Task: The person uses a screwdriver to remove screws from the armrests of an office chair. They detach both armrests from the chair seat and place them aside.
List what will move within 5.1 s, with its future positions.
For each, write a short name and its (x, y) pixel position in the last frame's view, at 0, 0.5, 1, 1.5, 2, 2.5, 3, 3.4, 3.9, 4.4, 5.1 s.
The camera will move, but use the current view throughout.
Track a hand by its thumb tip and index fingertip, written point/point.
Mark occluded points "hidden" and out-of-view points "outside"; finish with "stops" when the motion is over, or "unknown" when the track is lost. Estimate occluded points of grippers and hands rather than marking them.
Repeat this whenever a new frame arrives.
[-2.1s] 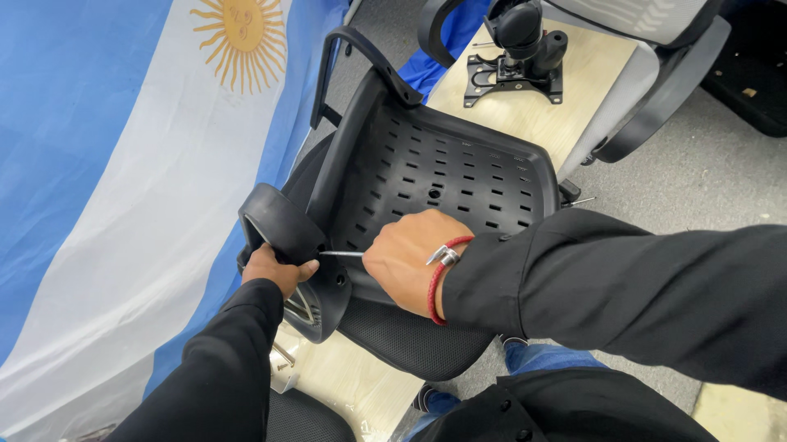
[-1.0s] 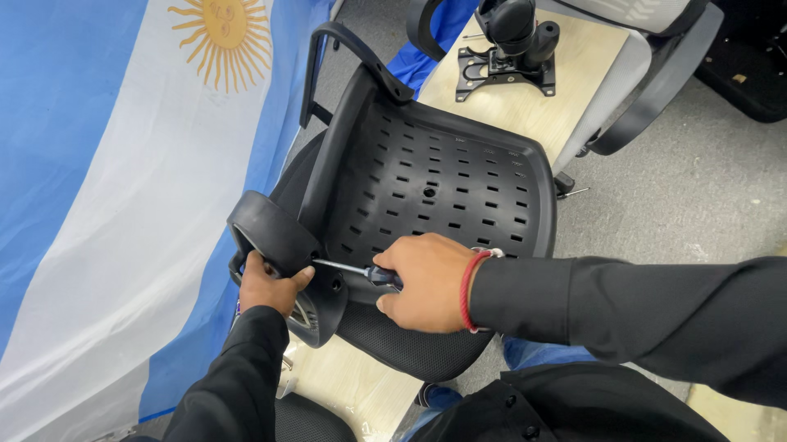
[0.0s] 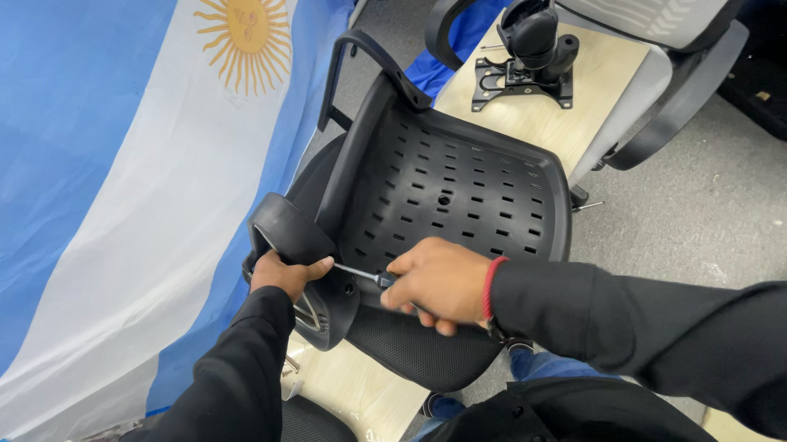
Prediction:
black-handled screwdriver: (382, 280) (388, 278) (406, 279) (402, 276) (400, 267) (396, 266) (393, 257) (394, 255) (375, 247) (410, 252) (396, 220)
left hand: (331, 261)/(299, 254) (331, 262)/(298, 254) (328, 261)/(303, 254) (328, 241)/(302, 244) (313, 229)/(302, 232) (313, 236)/(304, 236) (314, 236)/(301, 237) (314, 236)/(301, 239) (313, 233)/(303, 235) (317, 230)/(303, 235) (320, 230)/(304, 236)
right hand: (384, 301)/(394, 310) (431, 306)/(430, 292) (422, 289)/(417, 277) (419, 273)/(408, 295) (419, 270)/(413, 289) (417, 257)/(407, 291) (410, 247)/(403, 280) (406, 264)/(422, 263) (422, 269)/(426, 255) (437, 250)/(428, 260) (408, 204)/(433, 217)

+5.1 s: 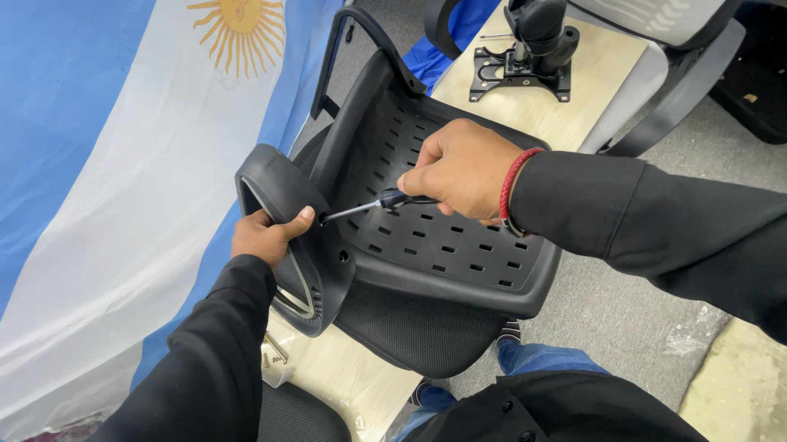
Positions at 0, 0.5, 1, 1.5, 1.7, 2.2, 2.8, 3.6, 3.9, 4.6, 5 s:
black-handled screwdriver: (391, 199) (373, 193) (379, 183) (387, 185) (394, 187) (399, 199) (398, 208) (399, 187) (395, 188) (411, 205) (400, 207)
right hand: (403, 182)/(429, 196) (385, 205)/(383, 181) (383, 163)/(406, 156) (389, 151)/(409, 141) (398, 162)/(405, 137) (407, 177)/(441, 185) (409, 202)/(436, 203) (427, 143)/(446, 161) (424, 193)/(412, 173) (418, 183)/(402, 198) (415, 209)/(419, 199)

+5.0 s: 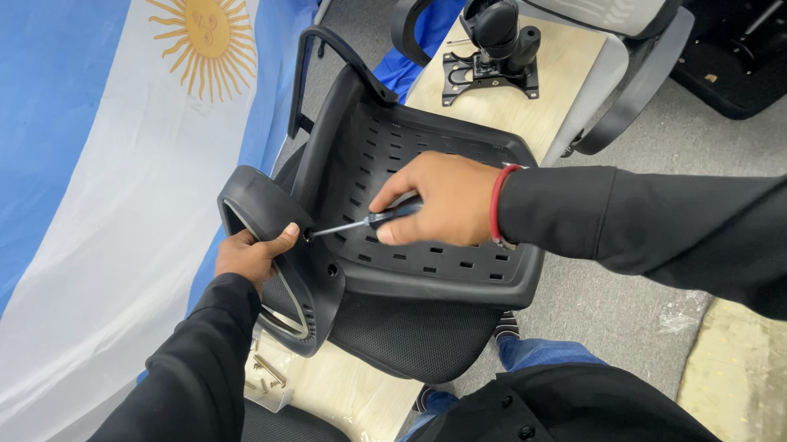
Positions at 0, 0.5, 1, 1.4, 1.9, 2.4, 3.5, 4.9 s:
black-handled screwdriver: (376, 220) (365, 238) (389, 243) (373, 232) (397, 236) (394, 222) (398, 205) (398, 198)
left hand: (294, 229)/(281, 237) (299, 225)/(282, 239) (305, 227)/(288, 236) stops
right hand: (391, 221)/(395, 211) (416, 253)/(403, 232) (395, 237)/(397, 259) (424, 244)/(391, 221) (411, 236)/(405, 231) (407, 201)/(403, 210) (422, 167)/(430, 178) (430, 189)/(429, 173)

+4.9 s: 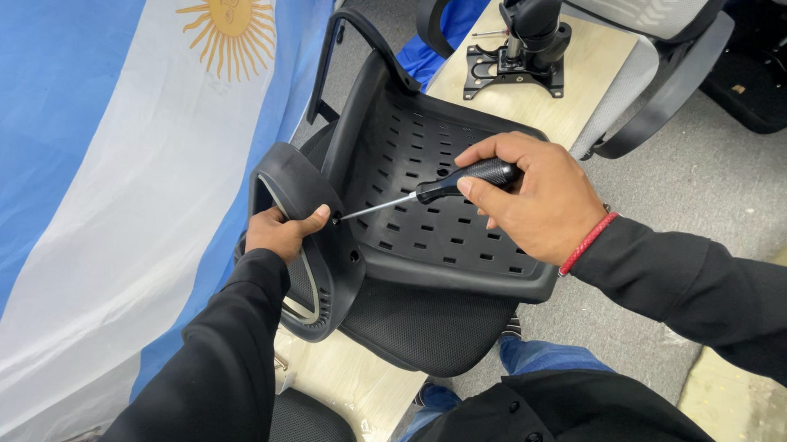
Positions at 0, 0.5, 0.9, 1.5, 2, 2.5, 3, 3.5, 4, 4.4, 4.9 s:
black-handled screwdriver: (427, 193) (418, 191) (421, 192) (416, 190) (409, 182) (415, 190) (412, 193) (418, 193) (412, 184) (419, 190) (412, 198)
right hand: (462, 185)/(461, 169) (453, 191)/(453, 163) (451, 187)/(455, 163) (442, 194)/(442, 156) (442, 163)/(417, 113) (442, 163)/(458, 161) (439, 163)/(427, 152) (456, 158)/(440, 143) (455, 154)/(451, 159) (449, 152)/(437, 160) (441, 162)/(445, 168)

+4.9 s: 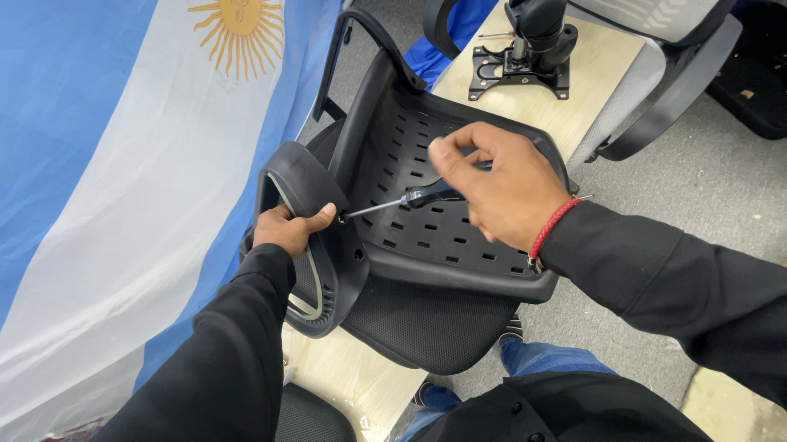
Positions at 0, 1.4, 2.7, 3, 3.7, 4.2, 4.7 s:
black-handled screwdriver: (417, 198) (426, 183) (461, 227) (458, 236) (488, 205) (490, 188) (495, 189)
black perforated chair shell: (448, 174) (448, 174) (452, 167) (458, 158) (480, 135) stops
left hand: (332, 209)/(314, 217) (332, 209)/(314, 217) (343, 232)/(324, 233) (336, 234)/(317, 232) (329, 233)/(315, 225) (323, 238)/(311, 230) (346, 236)/(329, 222)
right hand: (447, 162)/(451, 168) (459, 163)/(430, 126) (486, 247)/(438, 204) (478, 261)/(446, 213) (501, 229)/(481, 201) (493, 206)/(496, 196) (497, 208)/(501, 205)

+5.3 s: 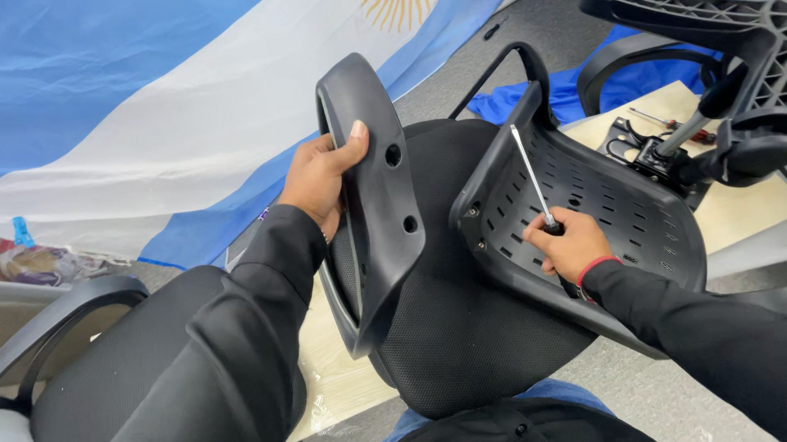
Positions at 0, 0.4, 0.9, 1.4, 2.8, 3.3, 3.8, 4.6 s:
black-handled screwdriver: (550, 221) (533, 208) (460, 197) (464, 190) (473, 183) (463, 186) (461, 173) (358, 167)
dark gray loop armrest: (373, 205) (388, 214) (389, 220) (397, 213) (391, 214) (392, 214) (387, 207) (287, 192)
left hand: (363, 124)/(377, 144) (399, 147)/(408, 155) (400, 160)/(405, 166) (432, 187)/(435, 173) (438, 201)/(438, 177) (435, 184)/(438, 165) (427, 165)/(419, 153) (163, 80)/(215, 81)
right hand: (530, 234)/(534, 239) (509, 213)/(506, 220) (446, 180)/(441, 201) (447, 176)/(446, 196) (458, 163)/(460, 183) (452, 162)/(451, 182) (445, 165)/(437, 176) (326, 171)/(318, 184)

